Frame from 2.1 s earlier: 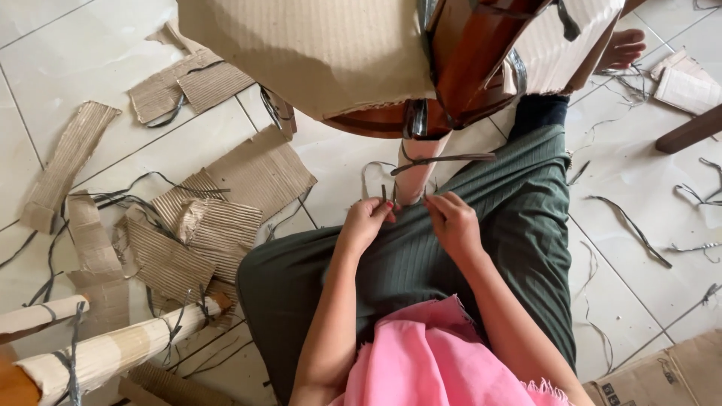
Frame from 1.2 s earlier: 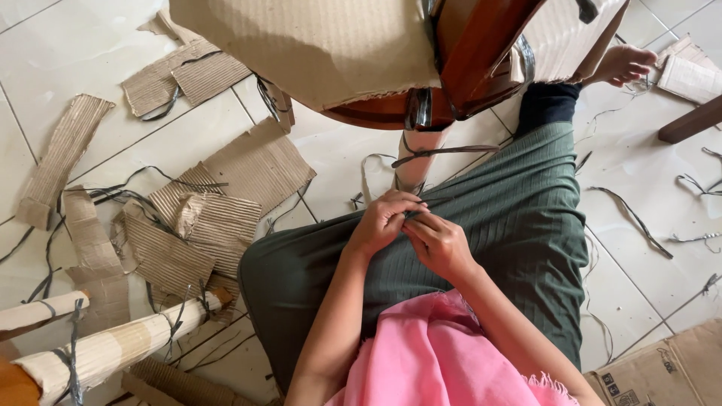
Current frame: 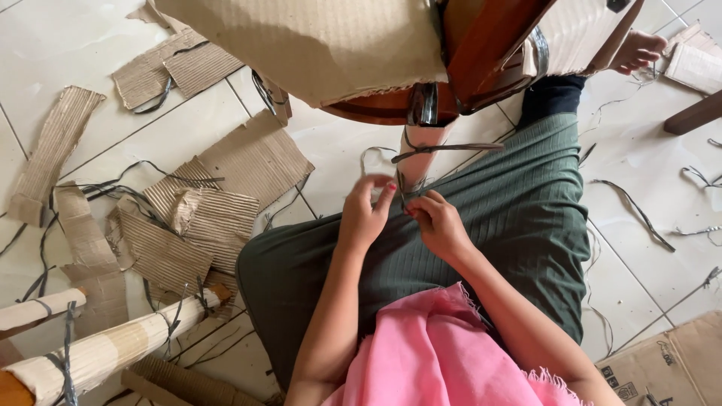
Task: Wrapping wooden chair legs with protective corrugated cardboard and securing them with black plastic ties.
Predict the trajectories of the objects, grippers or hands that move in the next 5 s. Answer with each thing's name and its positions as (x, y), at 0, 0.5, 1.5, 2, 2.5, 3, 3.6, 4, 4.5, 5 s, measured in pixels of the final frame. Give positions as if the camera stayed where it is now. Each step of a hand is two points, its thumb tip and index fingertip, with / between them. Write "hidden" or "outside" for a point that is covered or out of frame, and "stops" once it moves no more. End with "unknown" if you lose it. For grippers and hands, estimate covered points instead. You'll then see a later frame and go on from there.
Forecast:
black plastic tie: (406, 198) (407, 198) (410, 191) (406, 186) (420, 185) (411, 194) (406, 188) stops
left hand: (397, 183)/(391, 179) (397, 197)/(397, 204) (381, 189)/(388, 203) (359, 177)/(374, 185) (404, 190)/(403, 190) (411, 191)/(417, 185) (407, 185)/(404, 191) (399, 189)/(389, 165) (404, 197)/(381, 169) (403, 192)/(369, 169)
right hand: (412, 208)/(409, 209) (424, 202)/(423, 182) (439, 185)/(431, 196) (445, 156)/(435, 164) (458, 167)/(447, 175) (406, 204)/(405, 208) (419, 189)/(409, 187) (422, 193)/(408, 189) (417, 188)/(408, 184) (411, 187)/(407, 189)

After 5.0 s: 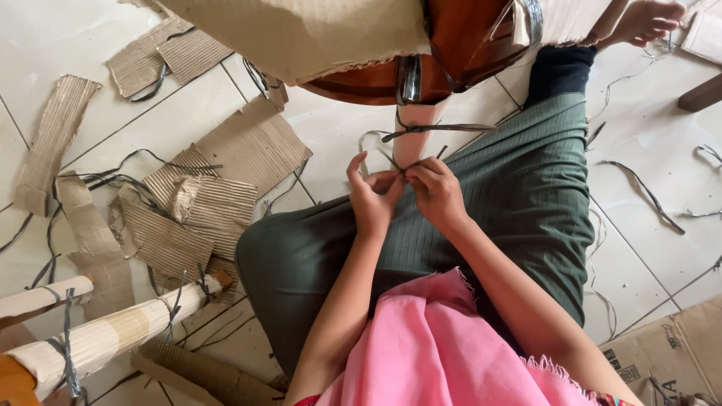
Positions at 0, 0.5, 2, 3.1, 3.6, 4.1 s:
black plastic tie: (404, 171) (404, 172) (421, 164) stops
left hand: (403, 177)/(368, 154) (402, 176)/(381, 163) (426, 240)/(426, 226) (578, 273)/(590, 270) (617, 385)/(608, 371) outside/(606, 403)
right hand: (411, 171)/(406, 174) (408, 184)/(406, 177) (434, 230)/(432, 226) (587, 278)/(585, 270) (605, 404)/(599, 389) (585, 405)/(579, 395)

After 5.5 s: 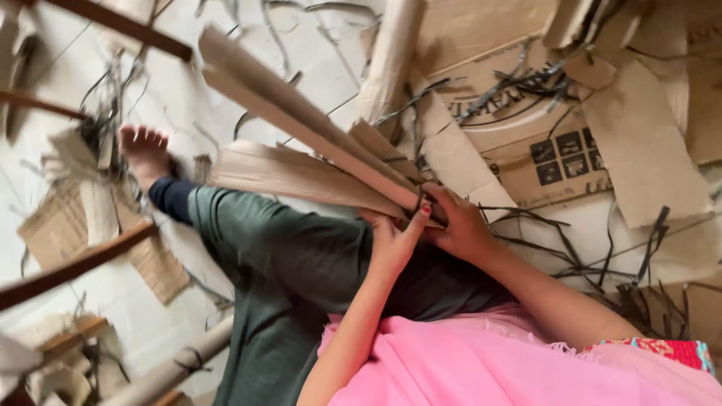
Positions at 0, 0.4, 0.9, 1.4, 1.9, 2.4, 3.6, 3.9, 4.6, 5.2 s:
bundle of cardboard strips with ties: (333, 152) (241, 224) (172, 312) (211, 291) (185, 319) (142, 374) outside stops
black plastic tie: hidden hidden hidden hidden hidden hidden (235, 297) (228, 307) (204, 322) (209, 324)
left hand: (433, 205)/(388, 194) (249, 232)/(195, 218) (201, 324)/(185, 308) (313, 302)/(317, 302) (294, 334)/(296, 329) (249, 370)/(247, 362) (272, 257)/(259, 261) (275, 272)/(277, 273) (213, 324)/(219, 297) (228, 340)/(227, 329)
right hand: (425, 230)/(422, 188) (293, 244)/(271, 202) (228, 299)/(224, 265) (240, 284)/(246, 250) (257, 336)/(252, 326) (236, 373)/(228, 383) (202, 337)/(195, 335) (198, 334)/(190, 339) (196, 317)/(186, 326) (219, 322)/(215, 321)

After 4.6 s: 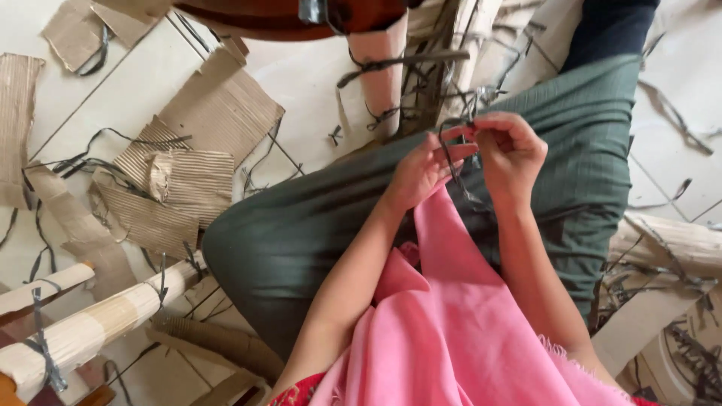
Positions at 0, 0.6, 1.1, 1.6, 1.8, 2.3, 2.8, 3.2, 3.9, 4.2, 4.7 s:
black plastic tie: (449, 126) (436, 128) (441, 124) (402, 144) (392, 147) (395, 150) (397, 151) (381, 141) (379, 139) (386, 147) (389, 160)
left hand: (433, 132)/(462, 127) (401, 147)/(404, 137) (443, 194)/(444, 186) (363, 126)/(355, 107) (363, 147)/(364, 140) (396, 156)/(390, 158) (381, 163)/(400, 150) (390, 147)/(391, 148) (377, 137)/(367, 131) (360, 136)/(351, 128) (393, 162)/(395, 166)
right hand: (480, 128)/(476, 122) (446, 143)/(442, 136) (453, 70)/(453, 66) (400, 101)/(396, 102) (403, 116)/(401, 112) (399, 161)/(397, 156) (393, 165)/(389, 159) (392, 152)/(384, 142) (387, 154)/(378, 153) (399, 162)/(391, 161) (398, 160)/(390, 158)

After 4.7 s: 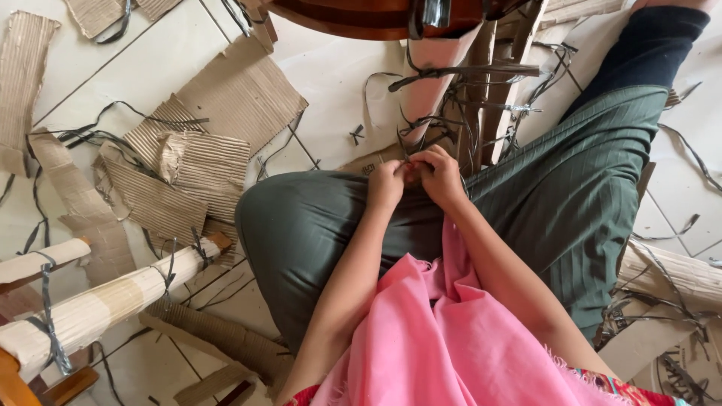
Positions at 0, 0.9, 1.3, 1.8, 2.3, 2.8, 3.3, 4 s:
black plastic tie: (407, 161) (412, 142) (420, 143) (414, 150) (420, 146) (412, 144) (409, 145) (416, 142)
left hand: (410, 164)/(411, 168) (400, 144)/(396, 147) (418, 146)/(413, 143) (422, 143)/(415, 142) (425, 146)/(419, 145) (421, 152)/(415, 149) (415, 151)/(409, 149) (417, 146)/(411, 150)
right hand: (417, 162)/(410, 160) (433, 142)/(432, 141) (434, 153)/(432, 150) (415, 160)/(419, 159) (426, 152)/(424, 144) (420, 149)/(419, 143) (415, 151)/(416, 146) (422, 146)/(425, 141)

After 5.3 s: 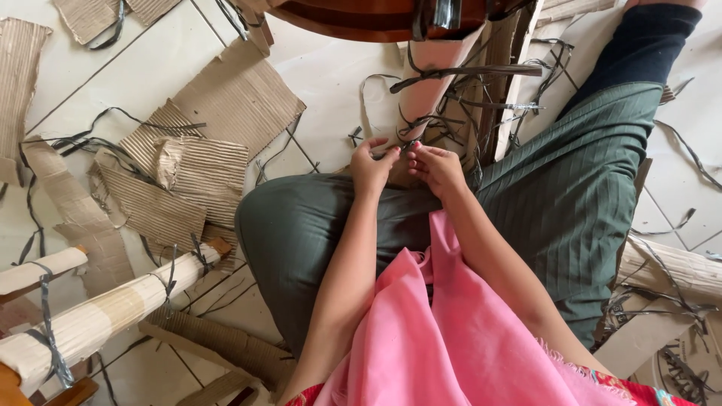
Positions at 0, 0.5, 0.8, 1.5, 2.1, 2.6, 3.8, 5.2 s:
dark wooden chair wrapped in cardboard: (426, 20) (426, 20) (426, 20) (426, 20) outside outside outside (253, 31)
left hand: (400, 151)/(389, 143) (404, 164)/(391, 156) (401, 162)/(387, 157) (379, 156)/(378, 140) (377, 163)/(371, 138) (335, 157)/(323, 132) (329, 166)/(286, 146) (380, 154)/(376, 149)
right hand: (413, 142)/(413, 148) (408, 143)/(409, 147) (408, 146)/(410, 151) (421, 130)/(433, 99) (396, 126)/(401, 113) (332, 132)/(345, 126) (293, 145)/(303, 113) (435, 111)/(452, 100)

